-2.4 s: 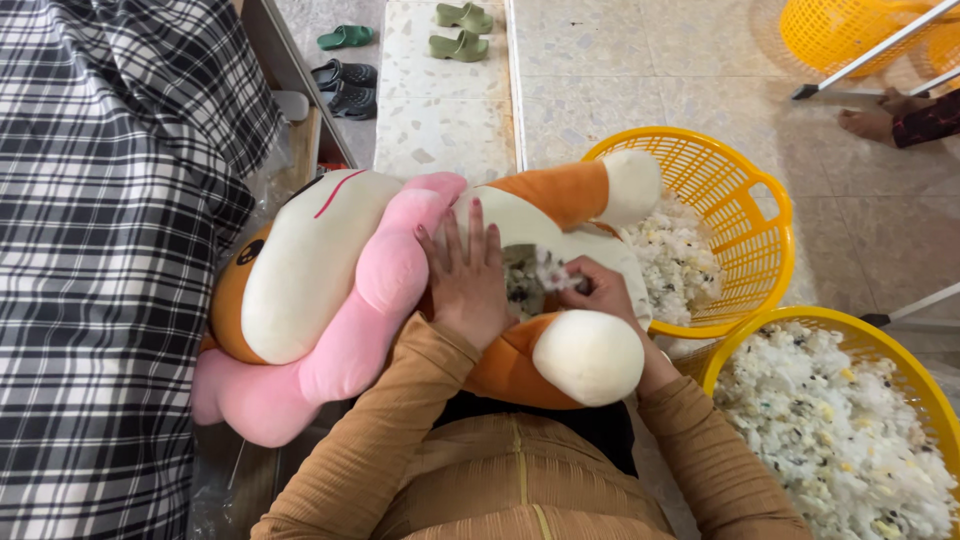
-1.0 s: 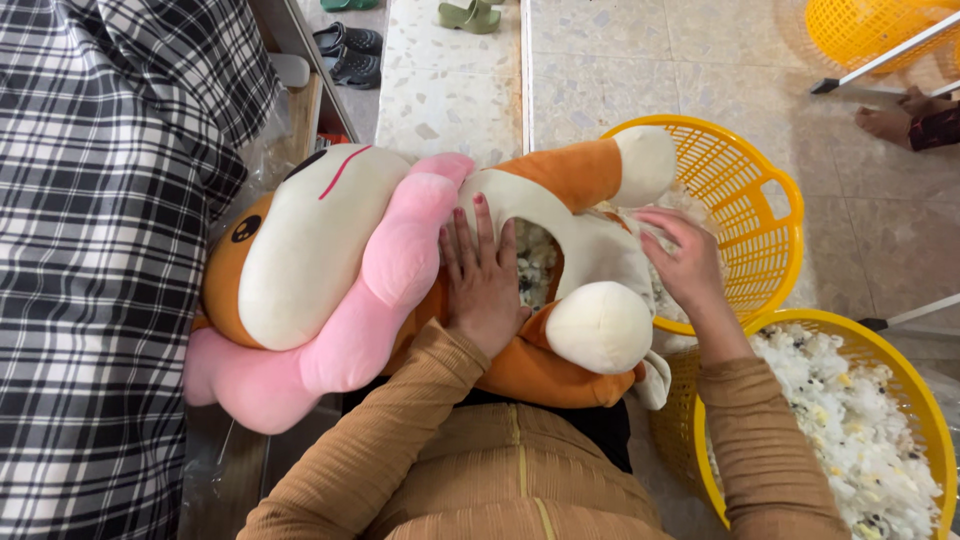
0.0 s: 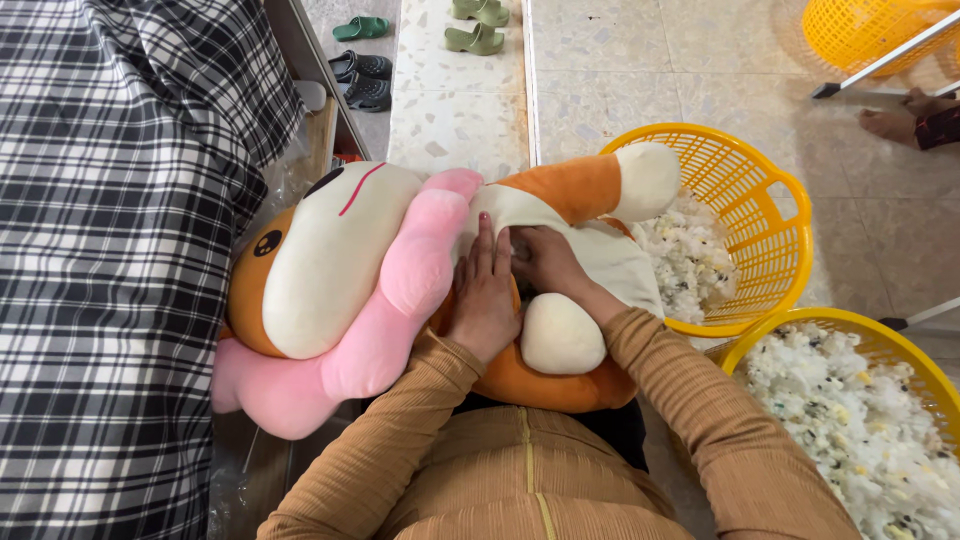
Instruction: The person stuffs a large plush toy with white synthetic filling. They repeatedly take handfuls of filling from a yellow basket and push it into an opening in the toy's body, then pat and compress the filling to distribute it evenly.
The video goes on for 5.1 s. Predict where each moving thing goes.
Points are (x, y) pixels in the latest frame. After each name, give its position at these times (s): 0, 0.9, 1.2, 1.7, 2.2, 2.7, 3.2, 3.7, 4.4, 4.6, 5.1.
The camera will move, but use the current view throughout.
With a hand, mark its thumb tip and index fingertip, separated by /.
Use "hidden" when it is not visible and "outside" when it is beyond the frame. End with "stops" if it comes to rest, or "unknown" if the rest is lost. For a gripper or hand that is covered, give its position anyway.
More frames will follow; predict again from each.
left hand: (526, 307)/(502, 225) (532, 318)/(510, 235) (530, 317)/(513, 234) (553, 299)/(505, 218) (558, 352)/(518, 214) (551, 351)/(512, 244) (564, 348)/(511, 230) (568, 342)/(515, 227) (566, 345)/(520, 229) (563, 346)/(518, 227) (571, 343)/(516, 227)
right hand: (508, 260)/(510, 236) (665, 251)/(666, 207) (658, 227)/(663, 201) (587, 403)/(554, 322) (446, 470)/(443, 480) (535, 287)/(539, 255) (578, 275)/(582, 254) (655, 254)/(693, 213) (532, 283)/(527, 266) (549, 287)/(552, 279) (587, 271)/(595, 263)

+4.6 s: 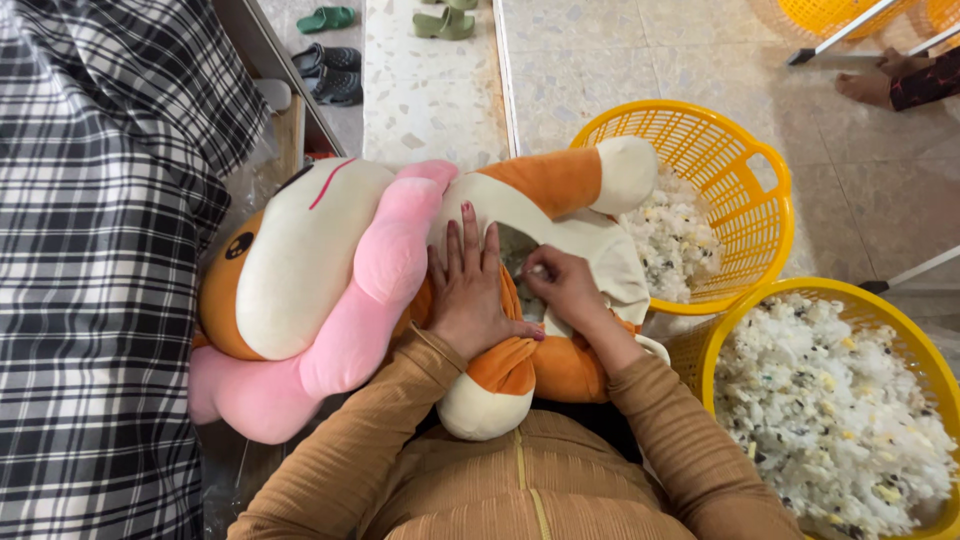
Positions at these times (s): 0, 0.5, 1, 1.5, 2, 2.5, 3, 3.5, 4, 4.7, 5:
tuft of white filling: hidden hidden hidden hidden hidden hidden (532, 277) (565, 257) hidden hidden hidden
left hand: (540, 338)/(485, 222) (546, 335)/(484, 222) (547, 337)/(483, 223) (503, 294)/(483, 225) (504, 299)/(484, 226) (513, 308)/(478, 223) (528, 318)/(475, 222) (527, 314)/(476, 221) (528, 316)/(478, 223) (515, 314)/(471, 220) (515, 322)/(473, 223)
right hand: (525, 278)/(528, 270) (561, 259)/(568, 252) (641, 240)/(663, 194) (511, 273)/(518, 233) (502, 265)/(498, 235) (497, 273)/(485, 249) (523, 285)/(523, 270) (563, 269)/(563, 240) (656, 244)/(673, 200) (500, 295)/(487, 243) (491, 299)/(475, 270)

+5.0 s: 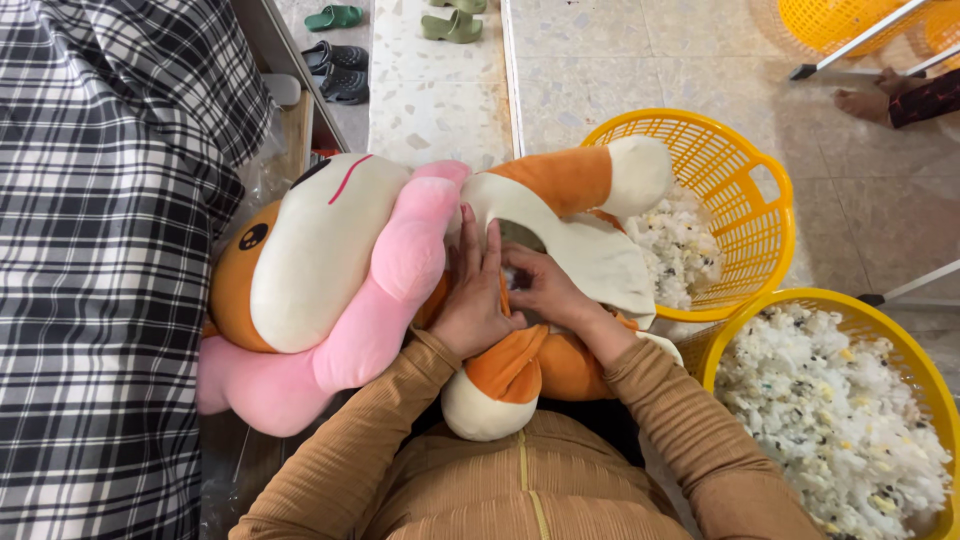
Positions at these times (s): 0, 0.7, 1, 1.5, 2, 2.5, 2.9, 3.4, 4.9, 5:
tuft of white filling: hidden (580, 249) (532, 270) (549, 264) (639, 227) hidden hidden hidden hidden hidden
small speckled tuft of filling: hidden hidden hidden hidden (542, 267) (543, 269) (532, 267) (672, 235) hidden hidden
left hand: (526, 319)/(488, 219) (537, 315)/(489, 216) (537, 293)/(522, 248) (511, 284)/(519, 264) (528, 280)/(539, 247) (525, 287)/(535, 248) (530, 277)/(516, 220) (528, 293)/(506, 245) (551, 294)/(552, 238) (547, 300)/(552, 244)
right hand: (503, 297)/(488, 266) (583, 270)/(582, 253) (544, 287)/(544, 249) (573, 261)/(576, 243) (627, 245)/(635, 225) (649, 255)/(666, 209) (528, 293)/(530, 255) (661, 246)/(675, 227) (565, 269)/(561, 256) (587, 258)/(584, 243)

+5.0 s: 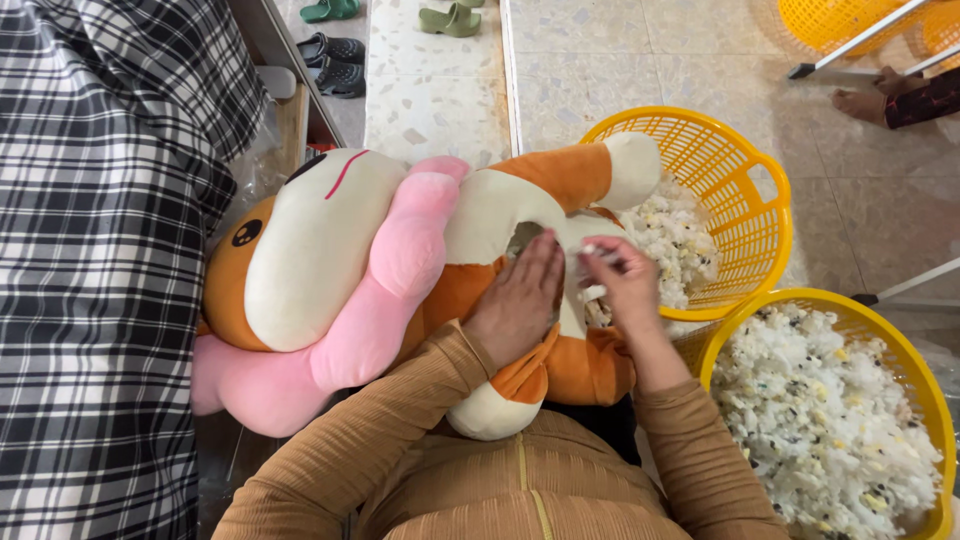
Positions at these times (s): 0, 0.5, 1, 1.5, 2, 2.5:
tuft of white filling: hidden hidden (538, 303) (541, 291) (541, 282) (705, 214)
left hand: (548, 299)/(555, 242) (540, 320)/(530, 267) (522, 303)/(517, 274) (533, 305)/(520, 266) (524, 294)/(518, 280) (538, 300)/(527, 254)
right hand: (589, 257)/(586, 242) (689, 231)/(728, 191) (542, 325)/(540, 303) (553, 292)/(548, 284) (550, 284)/(537, 268) (677, 241)/(705, 209)

